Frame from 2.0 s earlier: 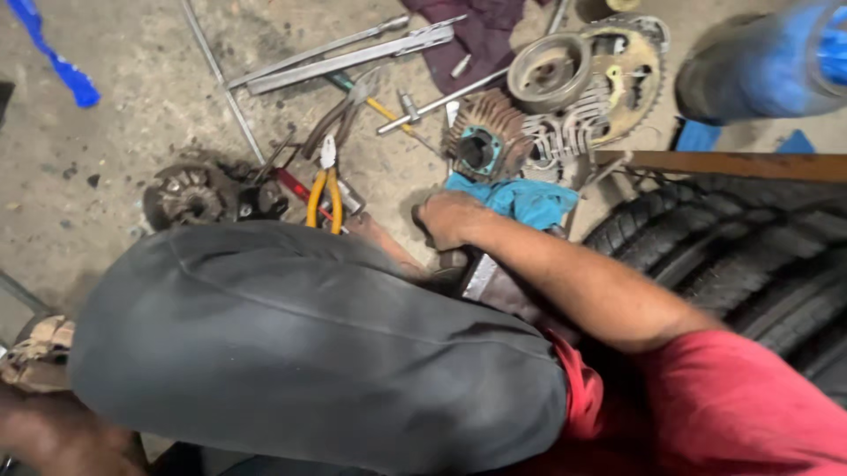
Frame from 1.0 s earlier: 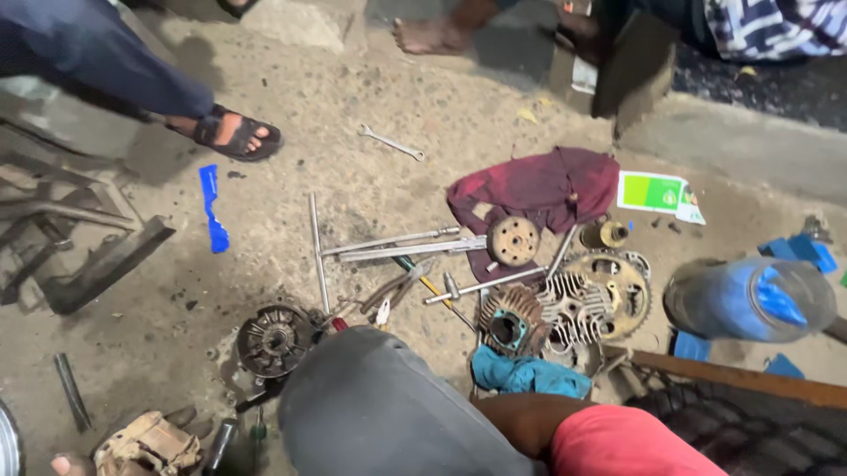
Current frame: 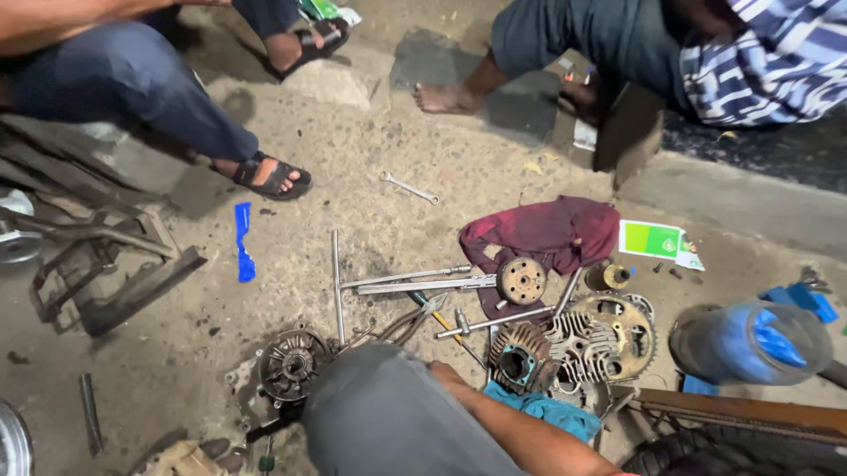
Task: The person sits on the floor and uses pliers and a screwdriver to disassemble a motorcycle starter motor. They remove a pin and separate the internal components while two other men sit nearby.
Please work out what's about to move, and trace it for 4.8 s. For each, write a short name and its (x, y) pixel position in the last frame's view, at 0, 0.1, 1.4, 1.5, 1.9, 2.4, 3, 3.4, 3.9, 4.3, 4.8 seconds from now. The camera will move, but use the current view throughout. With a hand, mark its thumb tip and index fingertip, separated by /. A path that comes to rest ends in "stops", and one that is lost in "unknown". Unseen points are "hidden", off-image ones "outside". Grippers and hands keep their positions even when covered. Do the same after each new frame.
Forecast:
stator plate with coils and wires: (185, 461) (166, 437) (202, 351) (208, 354) (200, 360) (207, 348) (201, 359) (179, 392) (209, 365) (207, 379) (238, 351)
yellow-handled pliers: hidden hidden (333, 372) (335, 360) (329, 364) (334, 363) (348, 357) (353, 365) (358, 365) (356, 363) (348, 364)
left hand: (112, 405)/(142, 389) (102, 401)/(136, 382) (160, 354)/(204, 332) (154, 359)/(201, 328) (139, 373)/(189, 327) (172, 362)/(196, 322) (175, 368)/(190, 329) (163, 415)/(163, 345) (160, 361)/(210, 337) (150, 390)/(197, 335) (182, 337)/(228, 318)
right hand: (412, 367)/(421, 365) (432, 353)/(438, 350) (304, 452)/(307, 410) (316, 436)/(324, 402) (315, 439)/(315, 401) (321, 435)/(323, 393) (344, 424)/(340, 386) (348, 428)/(341, 390) (352, 421)/(349, 367) (357, 424)/(351, 378) (347, 423)/(339, 377)

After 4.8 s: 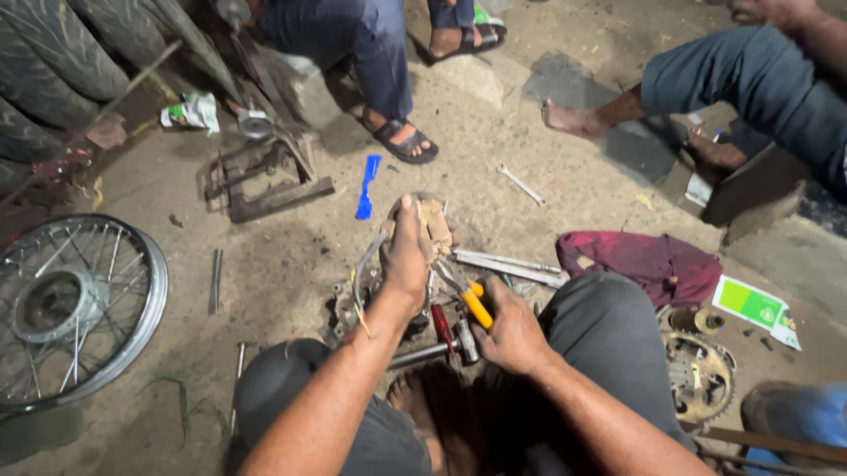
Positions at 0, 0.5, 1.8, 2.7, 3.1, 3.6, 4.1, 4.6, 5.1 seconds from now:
stator plate with coils and wires: (431, 227) (421, 227) (435, 227) (439, 232) (444, 240) (439, 233) (441, 242) (462, 240) (380, 273)
yellow-handled pliers: (467, 295) (468, 286) (470, 295) (469, 300) (472, 303) (466, 306) (470, 309) (482, 304) (457, 320)
left hand: (405, 201)/(432, 203) (384, 209)/(421, 199) (422, 240)/(421, 194) (399, 226)/(433, 200) (408, 203)/(456, 208) (415, 247)/(425, 200) (410, 258)/(431, 210) (428, 206)/(474, 206) (348, 235)/(376, 240)
right hand: (475, 323)/(483, 282) (466, 316)/(477, 272) (479, 332)/(475, 277) (479, 332)/(494, 296) (477, 330)/(493, 292) (464, 346)/(476, 298) (475, 343)/(493, 298) (483, 327)/(504, 299) (478, 343)/(482, 308)

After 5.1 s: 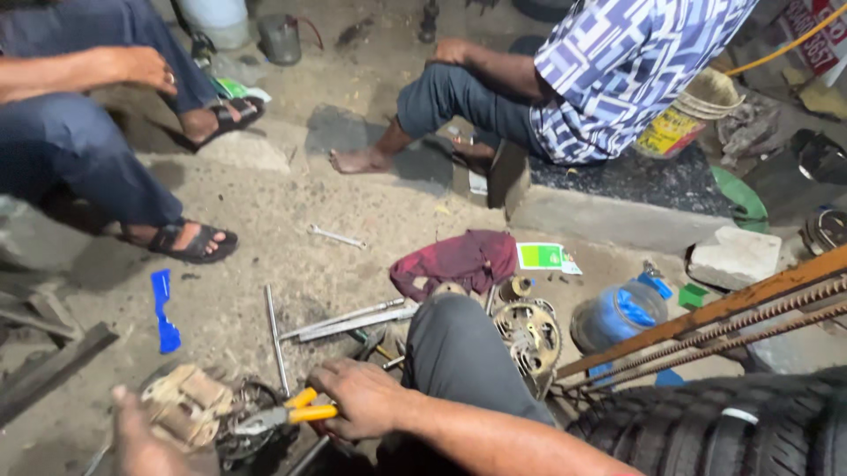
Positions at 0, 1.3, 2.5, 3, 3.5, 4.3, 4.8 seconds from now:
stator plate with coils and wires: (185, 406) (157, 426) (168, 436) (152, 454) (149, 459) (101, 454) (137, 436)
yellow-handled pliers: (288, 414) (355, 370) (348, 405) stops
left hand: (116, 389)/(166, 370) (89, 418)/(156, 397) (112, 426)/(155, 411) (91, 443)/(148, 424) (81, 445)/(135, 429) (72, 444)/(106, 424) (53, 451)/(140, 398)
right hand: (324, 420)/(315, 382) (375, 387)/(383, 359) (368, 381)/(369, 355) (357, 377)/(359, 341) (363, 383)/(362, 353) (312, 419)/(320, 397) (315, 423)/(330, 397)

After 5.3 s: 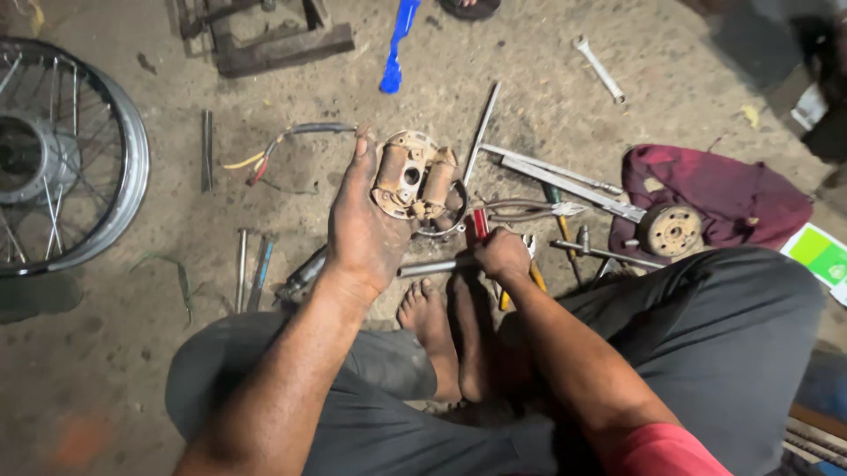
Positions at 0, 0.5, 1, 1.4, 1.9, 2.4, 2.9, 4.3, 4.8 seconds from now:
stator plate with coils and wires: (413, 176) (417, 188) (412, 194) (421, 203) (425, 203) (426, 206) (426, 201) (411, 188) (423, 201)
red-handled screwdriver: (479, 229) (504, 203) (516, 269) (477, 292) (477, 288) (478, 295) (473, 272) (496, 261) (492, 265)
left hand: (357, 142)/(425, 146) (429, 174)/(422, 156) (425, 200)/(421, 170) (444, 218)/(429, 177) (446, 218)/(432, 174) (446, 220)/(430, 175) (426, 227)/(435, 169) (408, 221)/(410, 159) (400, 228)/(421, 166)
right hand: (475, 244)/(489, 247) (503, 225)/(515, 219) (550, 293)/(529, 271) (483, 320)/(475, 284) (489, 317)/(476, 283) (493, 311)/(477, 287) (489, 305)/(488, 284) (493, 287)/(497, 263) (493, 285)/(500, 258)

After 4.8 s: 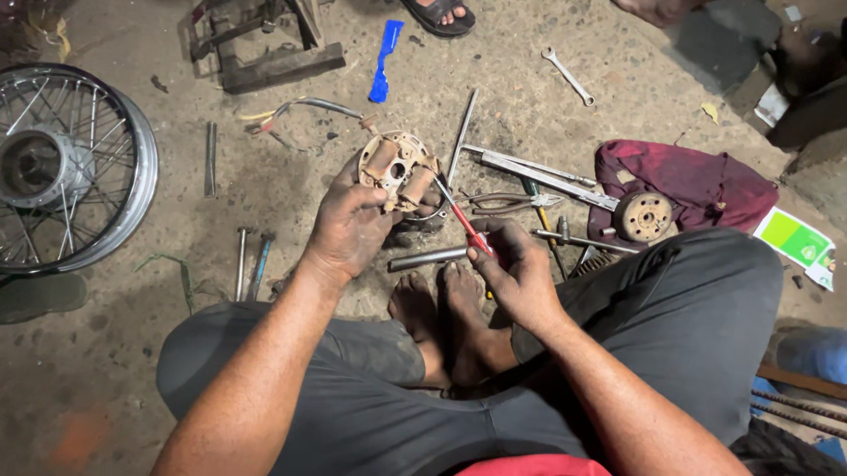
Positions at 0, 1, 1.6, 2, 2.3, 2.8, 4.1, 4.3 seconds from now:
stator plate with coils and wires: (398, 171) (412, 187) (399, 186) (385, 201) (386, 208) (386, 211) (370, 268) (375, 260)
red-handled screwdriver: (472, 235) (480, 222) (478, 219) (482, 240) (486, 239) (483, 241) (455, 299) (460, 295)
left hand: (378, 194)/(396, 140) (387, 177)/(422, 157) (382, 177)/(415, 153) (360, 179)/(406, 153) (361, 190)/(421, 160) (375, 198)/(421, 177) (384, 252)/(403, 251) (390, 245)/(405, 247)
right hand: (473, 253)/(478, 227) (476, 242)/(472, 229) (478, 242)/(485, 200) (485, 262)/(486, 228) (491, 261)/(490, 229) (491, 264)/(491, 232) (457, 314)/(464, 306) (459, 308)/(473, 303)

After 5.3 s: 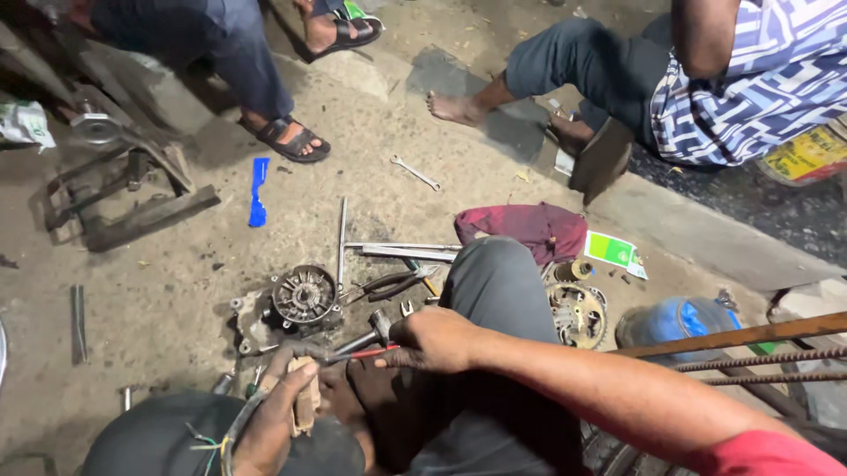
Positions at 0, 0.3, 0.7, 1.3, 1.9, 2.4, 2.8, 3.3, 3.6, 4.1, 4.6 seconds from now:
stator plate with coils and wires: (303, 394) (304, 395) (299, 390) (306, 375) (302, 381) (300, 386) (297, 397) (311, 360) (319, 344) (291, 347) (283, 341)
red-handled screwdriver: (377, 352) (353, 356) (357, 352) (373, 339) (374, 338) (375, 342) (368, 347) (382, 350) (389, 333) (379, 329) (375, 326)
left hand: (310, 368)/(320, 361) (309, 381)/(319, 364) (295, 362)/(307, 375) (303, 338)/(328, 340) (291, 345)/(323, 345) (292, 349)/(324, 348) (288, 351)/(320, 359) (312, 325)/(325, 341) (321, 311)/(332, 321) (295, 311)/(315, 320) (286, 311)/(308, 318)
right hand: (382, 367)/(406, 347) (368, 363)/(402, 343) (346, 361)/(383, 347) (363, 348)/(409, 340) (368, 351)/(408, 330) (372, 353)/(406, 330) (393, 340)/(394, 326) (395, 368)/(389, 326) (400, 342)/(406, 327) (391, 343)/(386, 323) (388, 331)/(380, 317)

